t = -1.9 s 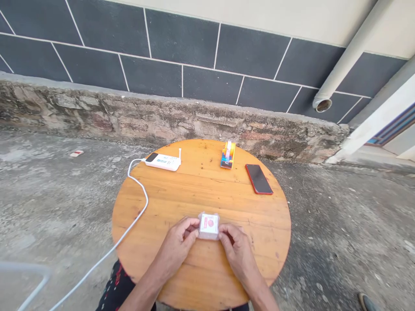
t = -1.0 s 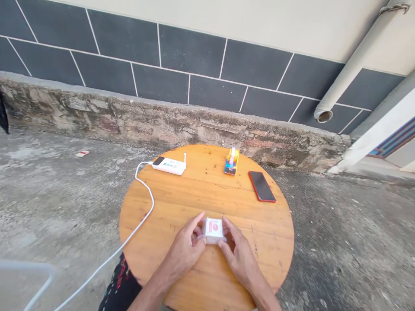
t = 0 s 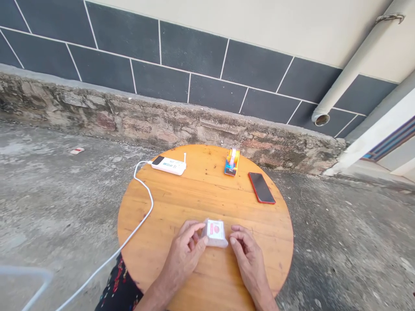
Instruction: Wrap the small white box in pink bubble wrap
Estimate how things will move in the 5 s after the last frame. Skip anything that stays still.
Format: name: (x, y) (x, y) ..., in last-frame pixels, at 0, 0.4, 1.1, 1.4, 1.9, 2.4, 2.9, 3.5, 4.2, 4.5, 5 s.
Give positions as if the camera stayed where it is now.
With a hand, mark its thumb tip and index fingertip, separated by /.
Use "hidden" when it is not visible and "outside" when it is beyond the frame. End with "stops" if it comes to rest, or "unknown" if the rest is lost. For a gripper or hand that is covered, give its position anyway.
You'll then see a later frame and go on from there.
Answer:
small white box: (216, 232) (216, 232) (213, 231) (214, 232) (214, 236) (215, 240) (212, 244) (212, 249) (214, 235) (212, 233) (218, 233)
pink bubble wrap sheet: (215, 234) (216, 234) (213, 234) (214, 235) (213, 233) (215, 236) (215, 233) (217, 233) (219, 226) (218, 224) (222, 222)
left hand: (205, 237)/(207, 229) (205, 236)/(209, 229) (207, 234)/(209, 230) (206, 236)/(208, 232) (204, 240)/(206, 227) (206, 251)/(203, 219) (206, 252)/(203, 224) (208, 261)/(209, 237) (210, 243)/(210, 225) (209, 241)/(210, 224) (213, 226)/(211, 216)
right hand: (233, 238)/(230, 241) (232, 231)/(228, 233) (220, 222)/(215, 227) (221, 219)/(218, 225) (223, 220)/(221, 225) (226, 214)/(225, 219) (232, 192)/(233, 198) (231, 179)/(233, 186) (229, 177)/(229, 183) (232, 209)/(236, 217) (243, 217)/(245, 230)

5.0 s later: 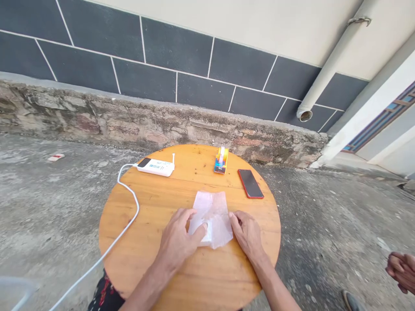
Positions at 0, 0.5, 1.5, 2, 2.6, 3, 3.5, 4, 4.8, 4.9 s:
small white box: (206, 232) (202, 228) (202, 228) (202, 228) (230, 220) (261, 223) stops
pink bubble wrap sheet: (211, 220) (202, 220) (199, 213) (204, 233) (203, 232) stops
left hand: (200, 225)/(198, 215) (181, 217)/(181, 213) (177, 209)/(179, 213) (176, 210)/(177, 206) (172, 217)/(174, 205) (173, 216)/(175, 206) (189, 244)/(200, 235) (178, 256)/(192, 242) (177, 260)/(190, 242) (175, 260)/(190, 241)
right hand: (232, 213)/(233, 226) (229, 219)/(233, 231) (212, 234)/(210, 236) (229, 296)/(223, 297) (235, 227)/(235, 207) (263, 233)/(263, 219) (216, 264)/(212, 253) (223, 254)/(217, 243) (241, 274)/(236, 259) (241, 273)/(236, 259)

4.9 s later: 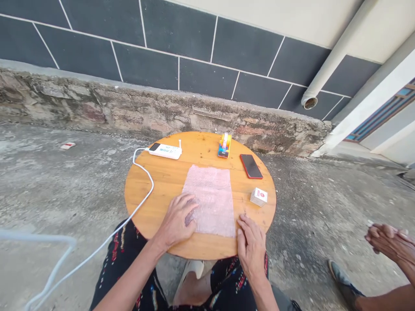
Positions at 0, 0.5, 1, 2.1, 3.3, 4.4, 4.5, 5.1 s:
left hand: (189, 220)/(199, 207) (182, 210)/(194, 204) (180, 210)/(192, 204) (189, 205)/(197, 199) (195, 199)/(204, 195) (195, 202)/(204, 195) (197, 199)/(204, 194) (188, 214)/(195, 207)
right hand: (240, 231)/(236, 221) (241, 232)/(237, 221) (240, 231)/(235, 222) (242, 222)/(238, 214) (214, 196)/(208, 187) (216, 183)/(215, 176) stops

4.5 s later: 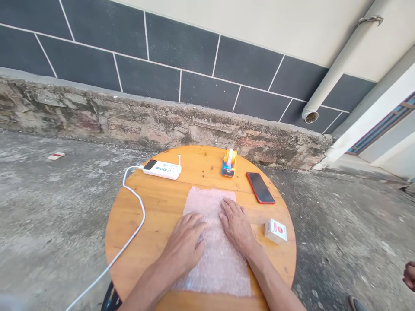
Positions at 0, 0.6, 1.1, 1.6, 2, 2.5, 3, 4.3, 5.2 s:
small white box: (276, 232) (276, 232) (276, 232) (233, 237) (212, 237) (212, 235) (212, 236) (213, 235) (217, 242)
pink bubble wrap sheet: (212, 238) (213, 239) (212, 237) (212, 237) (212, 237) (212, 237) (212, 237) (213, 241) (211, 225)
left hand: (200, 239)/(210, 231) (189, 263)/(199, 251) (190, 261)/(198, 249) (187, 262)/(196, 250) (186, 264)/(197, 251) unknown
right hand: (224, 214)/(221, 203) (224, 213)/(221, 203) (275, 235)/(273, 217) (243, 248)/(238, 225) (221, 246)/(213, 227) (221, 244)/(214, 225) (228, 269)/(220, 259) (218, 243)/(211, 227) (231, 248)/(225, 241)

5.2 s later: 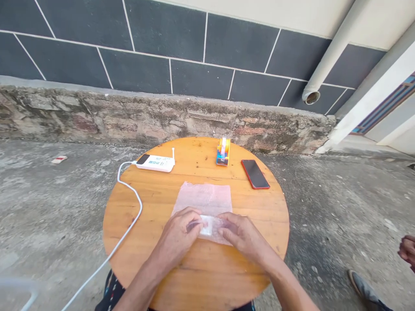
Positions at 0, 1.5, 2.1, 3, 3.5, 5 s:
small white box: (207, 226) (202, 228) (201, 229) (198, 230) (198, 230) (203, 229)
pink bubble wrap sheet: (204, 212) (207, 211) (200, 214) (203, 212) (204, 210) (211, 205)
left hand: (201, 223)/(203, 229) (199, 224)/(203, 221) (162, 232)/(163, 231) (183, 228)/(181, 237) (190, 228)/(186, 231) (194, 229)/(195, 237)
right hand: (221, 231)/(216, 225) (211, 242)/(199, 230) (211, 236)/(200, 234) stops

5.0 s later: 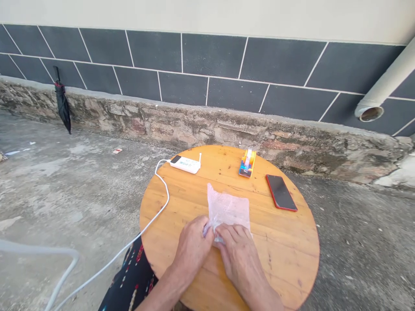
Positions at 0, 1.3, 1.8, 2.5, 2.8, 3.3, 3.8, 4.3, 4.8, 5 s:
pink bubble wrap sheet: (228, 213) (228, 214) (227, 214) (229, 221) (227, 221) (228, 222) (227, 219) stops
left hand: (210, 230)/(209, 237) (207, 250)/(223, 243) (215, 241)/(225, 243) (210, 241)/(224, 241) (209, 240)/(223, 243) stops
right hand: (224, 241)/(214, 233) (230, 243)/(221, 226) (231, 246)/(222, 226) (246, 248)/(246, 240) (237, 246)/(238, 245) (237, 239)/(240, 249) (236, 240)/(241, 248) (230, 238)/(231, 239) (233, 241)/(231, 241) (234, 246)/(230, 242)

